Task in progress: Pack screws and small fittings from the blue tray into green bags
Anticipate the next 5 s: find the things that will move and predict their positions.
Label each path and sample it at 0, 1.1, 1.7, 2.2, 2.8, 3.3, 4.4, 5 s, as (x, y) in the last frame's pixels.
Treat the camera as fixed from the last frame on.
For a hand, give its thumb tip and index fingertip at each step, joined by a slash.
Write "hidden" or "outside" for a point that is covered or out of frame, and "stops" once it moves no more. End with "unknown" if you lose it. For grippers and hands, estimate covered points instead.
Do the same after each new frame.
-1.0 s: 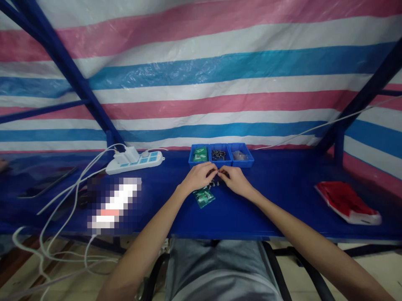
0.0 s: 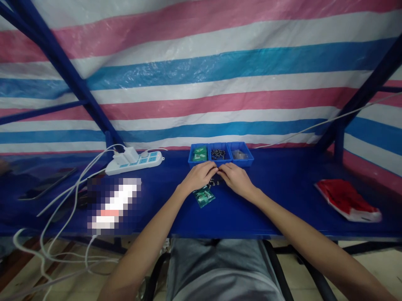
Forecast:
small black component: (217, 171) (218, 169) (222, 164) (225, 158) hidden hidden hidden hidden
right hand: (219, 172)/(219, 173) (218, 172)/(219, 176) (224, 165)/(221, 164) (225, 161)/(224, 156) (222, 181)/(217, 178) (222, 180)/(219, 180) (222, 179)/(219, 177) (221, 177)/(219, 176)

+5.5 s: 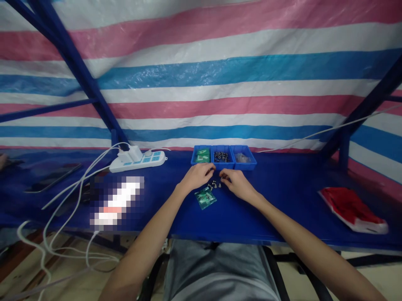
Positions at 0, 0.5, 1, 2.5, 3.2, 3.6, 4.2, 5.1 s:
small black component: (220, 177) (220, 175) (220, 174) (221, 175) (219, 174) (221, 172) (225, 166) hidden
left hand: (213, 171)/(216, 171) (215, 176)/(217, 175) (218, 177)/(219, 175) (220, 174)/(221, 173) (219, 177)/(221, 175) (219, 174)/(223, 172) (216, 170)/(219, 166) (212, 169)/(215, 169)
right hand: (223, 180)/(219, 178) (223, 177)/(220, 176) (223, 176)/(221, 175) (221, 176)/(219, 177) (221, 174)/(220, 178) (221, 172)/(221, 176) (226, 168)/(226, 166) (219, 185)/(220, 184)

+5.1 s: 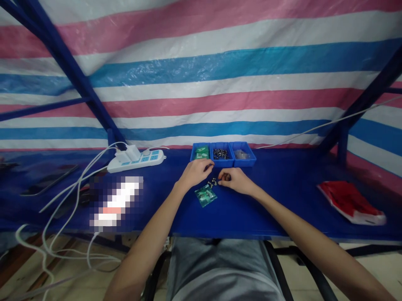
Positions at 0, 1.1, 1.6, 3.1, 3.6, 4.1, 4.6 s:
small black component: (219, 181) (220, 172) stops
left hand: (212, 167)/(214, 166) (218, 173)/(218, 172) (217, 170)/(218, 171) (218, 171)/(218, 169) (220, 172)/(218, 173) (221, 170)/(220, 173) (219, 170)/(220, 169)
right hand: (219, 183)/(219, 182) (222, 174)/(221, 172) (221, 172)/(218, 171) (221, 169)/(221, 173) (223, 169)/(220, 170) (221, 171)/(219, 171) (219, 170)/(221, 173)

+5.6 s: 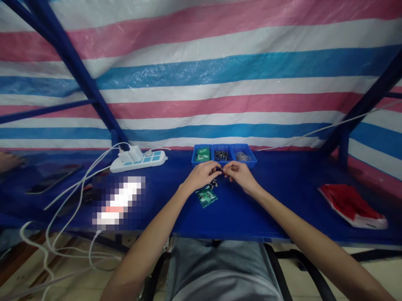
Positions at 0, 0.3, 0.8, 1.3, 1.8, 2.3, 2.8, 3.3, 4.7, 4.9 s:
small black component: (222, 170) (226, 164) (228, 159) hidden hidden hidden hidden hidden hidden hidden
small black component: hidden hidden hidden hidden hidden hidden (216, 185) (218, 183) (220, 170) (221, 170)
left hand: (220, 172)/(221, 170) (214, 166)/(217, 165) (213, 166)/(215, 165) (212, 165)/(216, 161) (212, 165)/(216, 161) (212, 167)/(216, 165) (212, 168)/(216, 167) (211, 168)/(215, 167) (215, 172)/(217, 173) (216, 173)/(217, 173)
right hand: (223, 170)/(225, 170) (227, 162)/(230, 164) (233, 158)/(231, 158) (237, 164)/(234, 161) (231, 167)/(228, 163) (218, 185)/(216, 185) (218, 187)/(218, 187) (220, 184)/(218, 185) (224, 171)/(220, 171) (224, 171)/(220, 172)

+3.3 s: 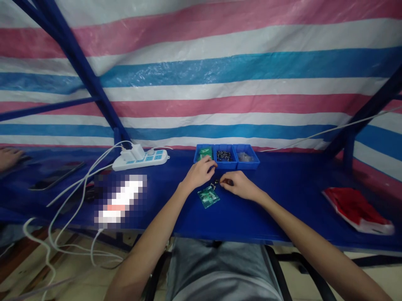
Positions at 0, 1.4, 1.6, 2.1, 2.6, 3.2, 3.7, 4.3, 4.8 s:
small black component: (220, 183) (223, 170) (223, 170) (223, 173) (223, 172) (223, 172) stops
left hand: (213, 168)/(217, 167) (217, 172)/(219, 173) (218, 173)/(219, 173) (221, 176)/(220, 175) (223, 176)/(221, 174) (222, 171)/(223, 171) stops
right hand: (223, 184)/(220, 186) (226, 172)/(222, 171) (226, 172)/(222, 172) (225, 174)/(223, 173) (226, 173)/(222, 175) (224, 173)/(223, 176) (224, 171)/(223, 178) (223, 170)/(224, 175) (225, 168)/(225, 173)

